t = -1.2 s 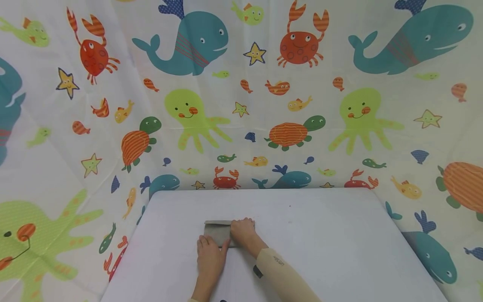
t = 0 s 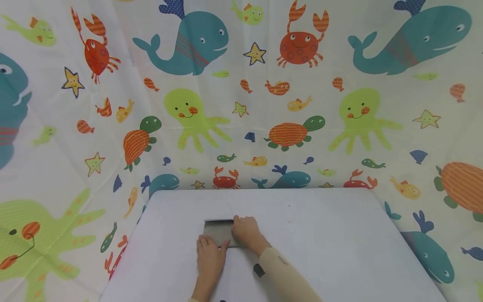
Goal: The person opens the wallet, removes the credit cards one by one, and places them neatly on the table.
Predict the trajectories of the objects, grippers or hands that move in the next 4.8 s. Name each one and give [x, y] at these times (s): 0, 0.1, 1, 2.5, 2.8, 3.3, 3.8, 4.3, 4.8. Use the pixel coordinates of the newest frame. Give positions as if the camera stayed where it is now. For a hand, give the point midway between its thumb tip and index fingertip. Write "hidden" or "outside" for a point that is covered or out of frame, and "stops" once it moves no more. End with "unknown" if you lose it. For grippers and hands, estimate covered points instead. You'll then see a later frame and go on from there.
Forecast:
left hand: [212, 241] [212, 241] [212, 241] [213, 240] [212, 240] [211, 232] [208, 226] [202, 223] [199, 225]
right hand: [232, 225] [231, 220] [239, 219] [248, 219] stops

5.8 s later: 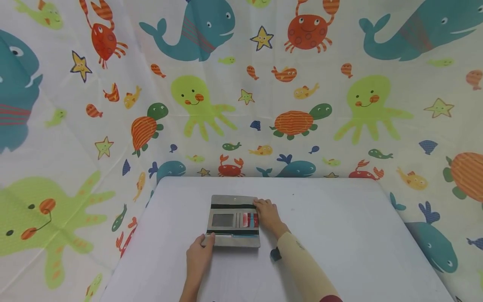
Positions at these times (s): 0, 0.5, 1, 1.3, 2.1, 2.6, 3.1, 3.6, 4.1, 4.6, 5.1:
left hand: [201, 236] [207, 244] [213, 252] stops
right hand: [250, 206] [250, 207] [250, 207] [250, 207] [250, 206] [250, 206] [249, 207] [249, 207] [247, 210] [246, 225] [245, 240]

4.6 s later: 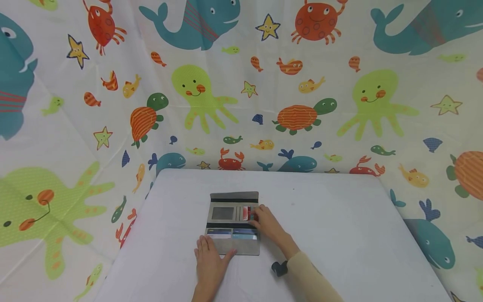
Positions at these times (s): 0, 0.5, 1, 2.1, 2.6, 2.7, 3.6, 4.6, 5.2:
right hand: [246, 220] [245, 235] [246, 238] [245, 239] [245, 237] [245, 237] [246, 233] stops

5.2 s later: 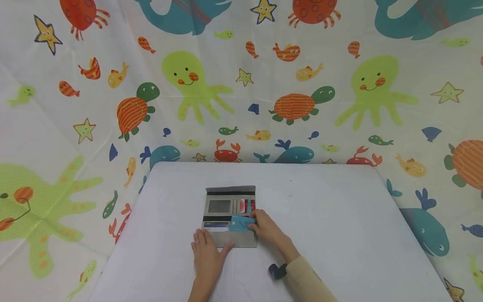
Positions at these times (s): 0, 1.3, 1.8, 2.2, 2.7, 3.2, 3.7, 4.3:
teal credit card: [242, 224] [261, 208] [272, 201] [273, 195] [270, 191] stops
right hand: [244, 223] [265, 207] [276, 201] [277, 195] [275, 189] stops

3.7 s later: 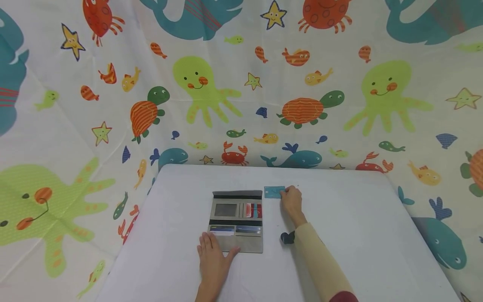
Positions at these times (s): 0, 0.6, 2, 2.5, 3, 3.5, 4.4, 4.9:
right hand: [280, 192] [280, 192] [268, 209] [258, 218] [251, 228] [250, 232] stops

